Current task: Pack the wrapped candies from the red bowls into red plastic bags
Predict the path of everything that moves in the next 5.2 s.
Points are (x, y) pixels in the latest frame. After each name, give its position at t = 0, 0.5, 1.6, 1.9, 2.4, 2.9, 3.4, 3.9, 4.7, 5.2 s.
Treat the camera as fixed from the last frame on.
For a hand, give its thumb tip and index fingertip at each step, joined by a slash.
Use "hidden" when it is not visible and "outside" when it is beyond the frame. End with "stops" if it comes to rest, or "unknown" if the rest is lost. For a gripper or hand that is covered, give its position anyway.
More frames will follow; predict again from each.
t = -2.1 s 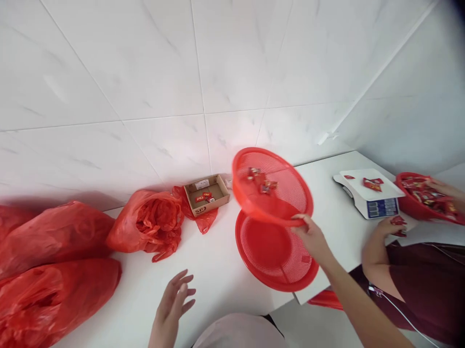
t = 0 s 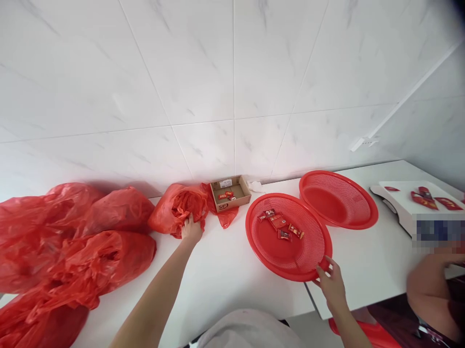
red plastic bag: (190, 211) (177, 207) (228, 277) (240, 283) (243, 266) (226, 278) (231, 290) (248, 292) (254, 292) (253, 292)
handful of red wrapped candies: (278, 221) (278, 221) (278, 221) (278, 221) (278, 221) (278, 221) (278, 221) (278, 223) (272, 229) (244, 283)
left hand: (203, 224)/(201, 219) (164, 227)/(163, 221) (207, 278)/(191, 255) (213, 284)/(215, 281) (213, 276)/(211, 279) (197, 279)/(196, 278) (188, 287)/(201, 272) (211, 288)/(218, 273) (219, 284)/(224, 269) (219, 290)/(221, 264)

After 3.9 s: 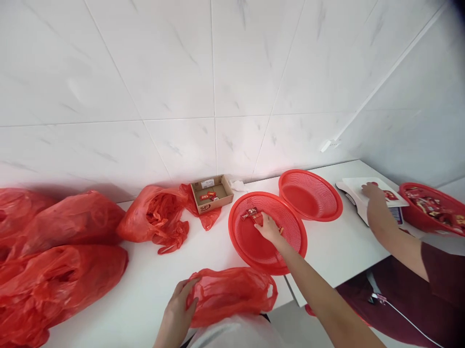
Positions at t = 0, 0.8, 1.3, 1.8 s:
handful of red wrapped candies: (260, 220) (255, 228) (227, 284) (228, 289)
left hand: (192, 295)/(200, 278) (201, 290)/(206, 273) (202, 296)/(203, 268) (199, 295)/(200, 271)
right hand: (257, 223)/(260, 212) (262, 227)/(252, 227) (226, 296)/(226, 278) (233, 259)/(231, 257)

